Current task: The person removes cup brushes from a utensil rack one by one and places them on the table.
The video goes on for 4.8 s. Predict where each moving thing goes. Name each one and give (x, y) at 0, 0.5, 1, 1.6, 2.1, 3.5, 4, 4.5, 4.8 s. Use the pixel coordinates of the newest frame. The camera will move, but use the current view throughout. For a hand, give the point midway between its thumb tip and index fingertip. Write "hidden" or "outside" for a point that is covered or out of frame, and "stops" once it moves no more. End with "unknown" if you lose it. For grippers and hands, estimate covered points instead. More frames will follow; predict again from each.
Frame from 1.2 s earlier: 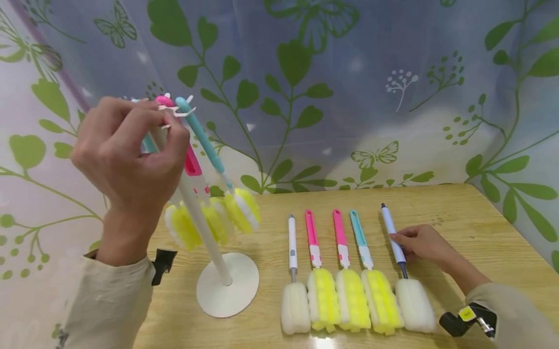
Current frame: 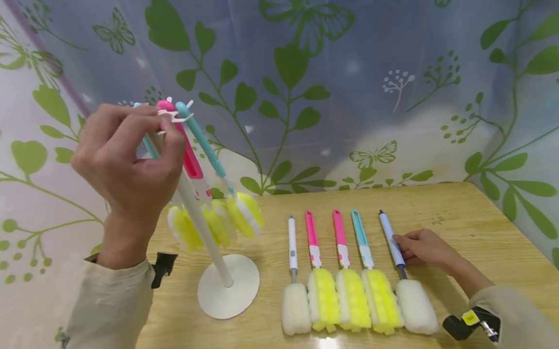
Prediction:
teal brush with yellow sponge: (224, 176) (224, 176) (224, 176) (224, 176) (225, 182) (439, 201) (438, 256) (424, 260) (421, 260)
left hand: (167, 128) (170, 126) (167, 127) (162, 129) (165, 131) (146, 135) stops
right hand: (390, 237) (389, 217) (344, 196) (266, 181) (227, 174) (422, 171) (417, 220) (404, 229) (399, 231)

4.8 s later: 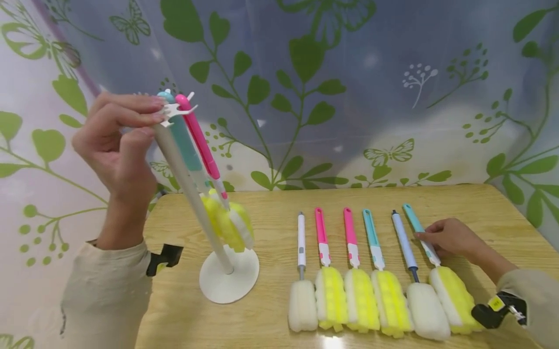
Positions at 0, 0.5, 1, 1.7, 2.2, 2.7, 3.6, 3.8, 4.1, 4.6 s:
pink brush with yellow sponge: (216, 177) (216, 177) (216, 177) (216, 177) (216, 177) (213, 181) (296, 164) (327, 162) (379, 162) (480, 179)
left hand: (156, 126) (159, 122) (178, 117) (170, 123) (158, 121) (160, 123) (169, 118) (181, 116) (171, 116) (168, 121)
right hand: (413, 233) (420, 228) (395, 202) (313, 201) (231, 179) (214, 179) (295, 156) (324, 156) (373, 155) (467, 172)

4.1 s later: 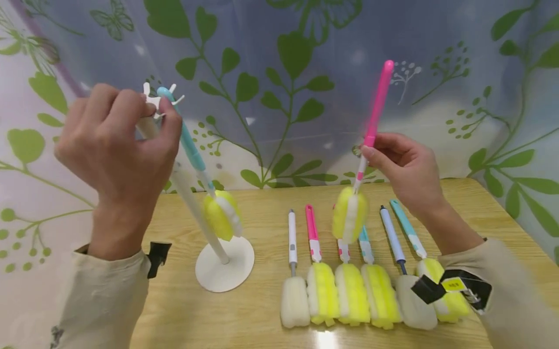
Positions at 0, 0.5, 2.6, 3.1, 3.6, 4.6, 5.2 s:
pink brush with yellow sponge: (366, 156) (461, 171) (447, 253) (448, 255) stops
left hand: (157, 112) (154, 117) (153, 112) (153, 114) (152, 115) (145, 122) (139, 118)
right hand: (361, 151) (450, 166) (425, 231) (423, 234) (431, 210) (299, 181) (207, 173)

